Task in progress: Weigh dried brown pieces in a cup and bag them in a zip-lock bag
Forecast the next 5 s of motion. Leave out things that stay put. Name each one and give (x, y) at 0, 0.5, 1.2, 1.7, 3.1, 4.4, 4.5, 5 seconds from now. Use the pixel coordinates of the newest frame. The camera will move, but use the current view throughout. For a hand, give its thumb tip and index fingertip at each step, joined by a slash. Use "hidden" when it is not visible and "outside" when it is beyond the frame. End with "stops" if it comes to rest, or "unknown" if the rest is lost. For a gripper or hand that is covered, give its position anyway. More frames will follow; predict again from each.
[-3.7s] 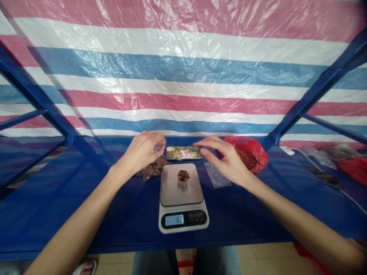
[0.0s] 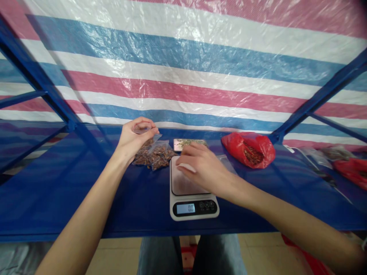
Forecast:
small clear zip-lock bag: (146, 139) (144, 141) (141, 144) (158, 147) (205, 106) (204, 120) (202, 121) (202, 148)
portion of dried brown pieces: (147, 144) (143, 149) (140, 150) hidden (206, 111) (205, 123) (204, 125) (205, 154)
left hand: (161, 130)/(154, 127) (159, 129)/(154, 126) (155, 127)/(149, 124) (172, 142)/(169, 135) (209, 85)/(200, 102) (206, 99)/(199, 110) (204, 100)/(197, 111) (200, 133)/(197, 140)
right hand: (179, 166)/(180, 168) (143, 167)/(146, 165) (150, 171)/(150, 170) (160, 138)/(158, 139) (211, 93)/(212, 104) (209, 99)/(208, 112) (206, 100)/(208, 113) (202, 128)/(205, 137)

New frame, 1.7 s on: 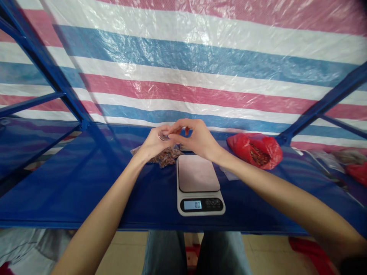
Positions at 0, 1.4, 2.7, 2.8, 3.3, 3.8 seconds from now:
small clear zip-lock bag: (167, 145) (213, 108) (212, 121) (210, 122) (210, 147) (157, 134)
portion of dried brown pieces: hidden (213, 113) (211, 124) (210, 125) (210, 153) (156, 142)
left hand: (180, 141)/(177, 135) (218, 87)/(208, 104) (214, 101)/(207, 111) (212, 101)/(205, 112) (208, 132)/(205, 139) (162, 115)/(159, 125)
right hand: (169, 137)/(168, 138) (220, 95)/(220, 105) (217, 100)/(216, 113) (215, 102)/(216, 114) (210, 128)/(213, 137) (252, 135)/(242, 134)

